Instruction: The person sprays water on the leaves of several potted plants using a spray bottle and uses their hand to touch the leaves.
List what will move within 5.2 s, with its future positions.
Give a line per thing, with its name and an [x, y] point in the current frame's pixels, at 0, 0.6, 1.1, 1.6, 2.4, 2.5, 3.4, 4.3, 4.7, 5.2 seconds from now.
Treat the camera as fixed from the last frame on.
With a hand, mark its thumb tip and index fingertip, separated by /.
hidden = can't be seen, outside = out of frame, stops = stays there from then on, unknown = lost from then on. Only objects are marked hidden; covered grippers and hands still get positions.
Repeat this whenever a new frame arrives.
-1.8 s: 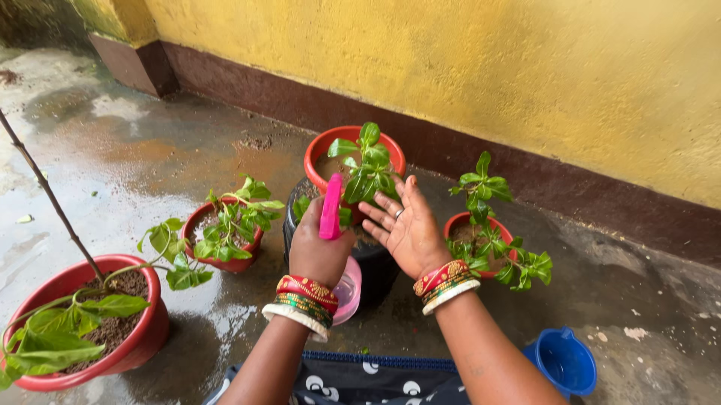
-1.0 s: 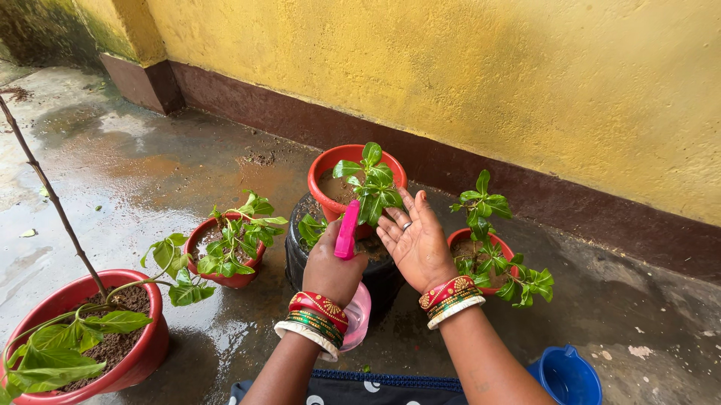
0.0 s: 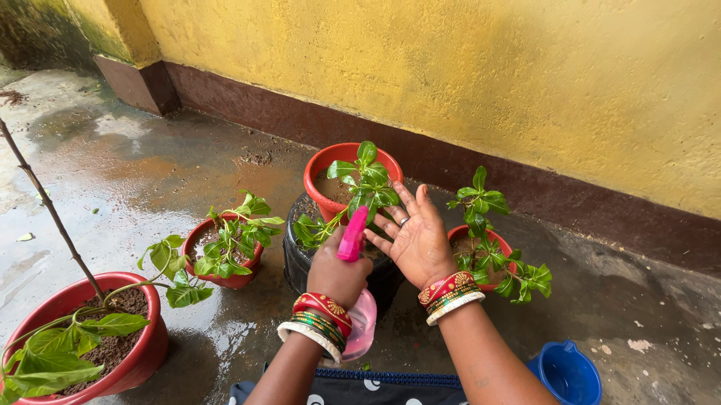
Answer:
left hand: [363, 258]/[358, 241] [367, 265]/[361, 245] [359, 256]/[350, 227] [367, 261]/[360, 235] [363, 256]/[353, 227] [363, 256]/[358, 236] [363, 255]/[355, 229] stops
right hand: [426, 187]/[391, 180] [431, 186]/[395, 180] [429, 190]/[407, 187] [417, 198]/[395, 198] [430, 190]/[400, 191] [429, 190]/[399, 193] [436, 191]/[410, 190] [434, 189]/[404, 189] [434, 189]/[404, 189] [423, 192]/[393, 192]

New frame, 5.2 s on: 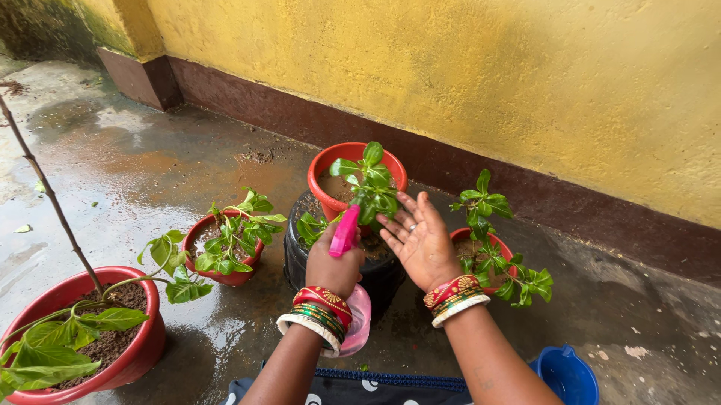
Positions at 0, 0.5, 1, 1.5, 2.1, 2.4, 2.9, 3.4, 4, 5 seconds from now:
pink spray bottle: [347, 281] [349, 286] [363, 288] [393, 316] [396, 271] [414, 274] [434, 281] [454, 288] [451, 281] [448, 285]
left hand: [357, 251]/[356, 231] [357, 250]/[355, 234] [378, 242]/[338, 237] [423, 278]/[366, 253] [367, 266]/[388, 273] [379, 275]/[400, 286] [401, 279]/[419, 304] [348, 244]/[338, 237] [365, 222]/[358, 218] [360, 225]/[356, 214]
right hand: [427, 194]/[397, 194] [425, 201]/[394, 198] [389, 271]/[378, 241] [398, 312]/[391, 281] [401, 261]/[402, 230] [390, 261]/[396, 227] [407, 259]/[403, 219] [411, 254]/[415, 229] [410, 246]/[415, 230] [402, 249]/[405, 244]

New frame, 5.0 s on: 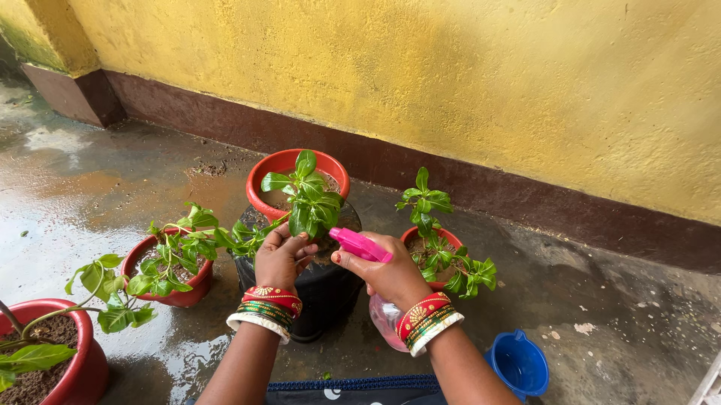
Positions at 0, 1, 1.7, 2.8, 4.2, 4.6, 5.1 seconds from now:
pink spray bottle: [382, 288] [354, 296] [355, 289] [339, 301] [351, 294] stops
left hand: [302, 235]/[298, 224] [227, 231]/[246, 224] [258, 225]/[242, 209] [238, 217]/[247, 205] [267, 224]/[265, 216] [263, 216]/[263, 208] [236, 232]/[218, 219]
right hand: [334, 256]/[340, 251] [307, 266]/[314, 262] [310, 255]/[314, 252] [300, 259]/[307, 251] [308, 251]/[317, 247] stops

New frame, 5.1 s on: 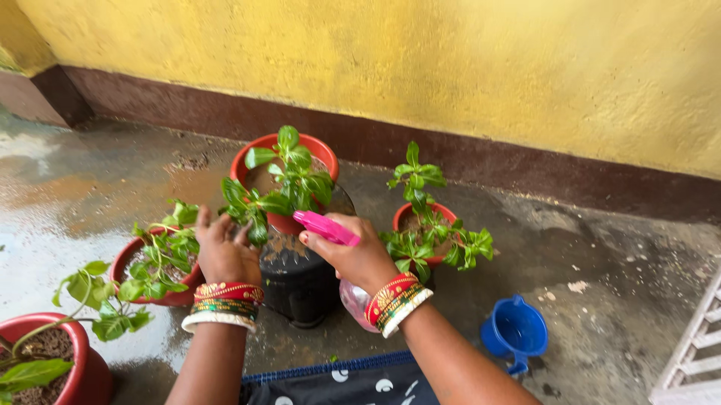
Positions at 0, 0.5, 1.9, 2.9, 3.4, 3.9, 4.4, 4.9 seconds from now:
pink spray bottle: [350, 270] [351, 271] [373, 260] [373, 257] [379, 251] [373, 257] [378, 254] [379, 254]
left hand: [225, 222]/[205, 211] [256, 228]/[218, 210] [297, 212]/[267, 176] [280, 206]/[272, 180] [314, 198]/[295, 164] [277, 210]/[239, 156] [283, 221]/[282, 190] [300, 200]/[283, 204]
right hand: [302, 236]/[309, 234] [305, 238]/[313, 240] [333, 227]/[340, 226] [330, 227]/[335, 221] [340, 216]/[349, 206] [327, 226]/[333, 220] [333, 228]/[346, 223] [333, 225]/[341, 220]

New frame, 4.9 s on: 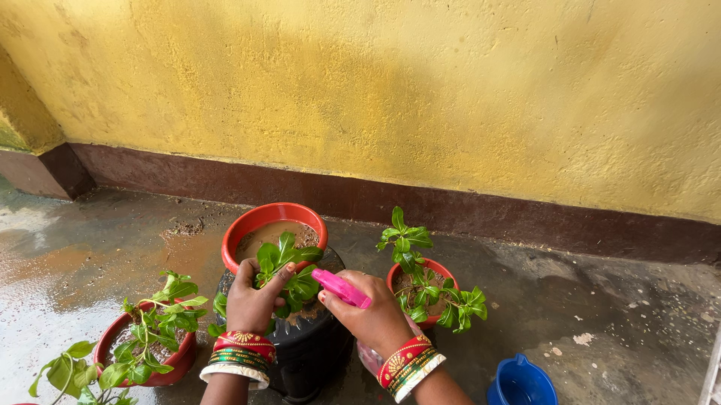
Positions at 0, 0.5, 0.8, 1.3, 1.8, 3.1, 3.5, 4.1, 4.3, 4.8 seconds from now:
pink spray bottle: [368, 323] [370, 320] [371, 321] [361, 320] [368, 340] [363, 337] [368, 354] [352, 341] [346, 334] [354, 335]
left hand: [291, 267]/[274, 271] [268, 268]/[268, 272] [265, 264]/[265, 268] [273, 263]/[276, 242] [280, 301]/[272, 272] [283, 288]/[283, 274] [275, 291]/[281, 272] [279, 286]/[272, 265] [282, 284]/[279, 267] [268, 281]/[273, 277]
right hand: [320, 296]/[329, 288] [324, 293]/[335, 284] [322, 293]/[337, 283] [310, 292]/[322, 279] [323, 305]/[328, 296] [318, 309]/[327, 296] [319, 318]/[327, 312] [311, 302]/[315, 298] [303, 296]/[305, 291] [306, 301]/[315, 300]

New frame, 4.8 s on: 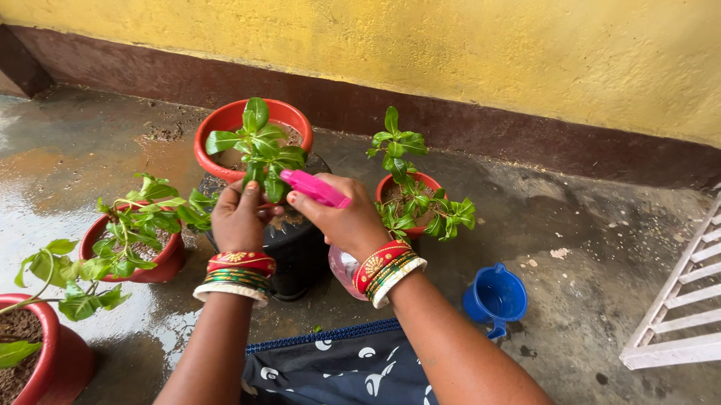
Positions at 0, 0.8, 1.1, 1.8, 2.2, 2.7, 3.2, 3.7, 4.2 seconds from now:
pink spray bottle: [341, 234] [333, 235] [325, 237] [326, 238] [330, 243] [330, 249] [330, 247] [331, 245] [350, 240]
left hand: [250, 184]/[256, 181] [184, 188]/[139, 176] [176, 190]/[212, 184] [177, 176]/[218, 166] [188, 171]/[240, 163] [235, 204]/[184, 157] [248, 214]/[212, 160] [235, 205]/[200, 180] [239, 204]/[198, 170]
right hand: [291, 197]/[301, 199] [282, 204]/[293, 198] [272, 213]/[282, 198] [273, 213]/[282, 202] [277, 213]/[283, 209] [275, 224]/[282, 219] [275, 221]/[285, 217] [276, 216]/[286, 215] [303, 206]/[311, 201]

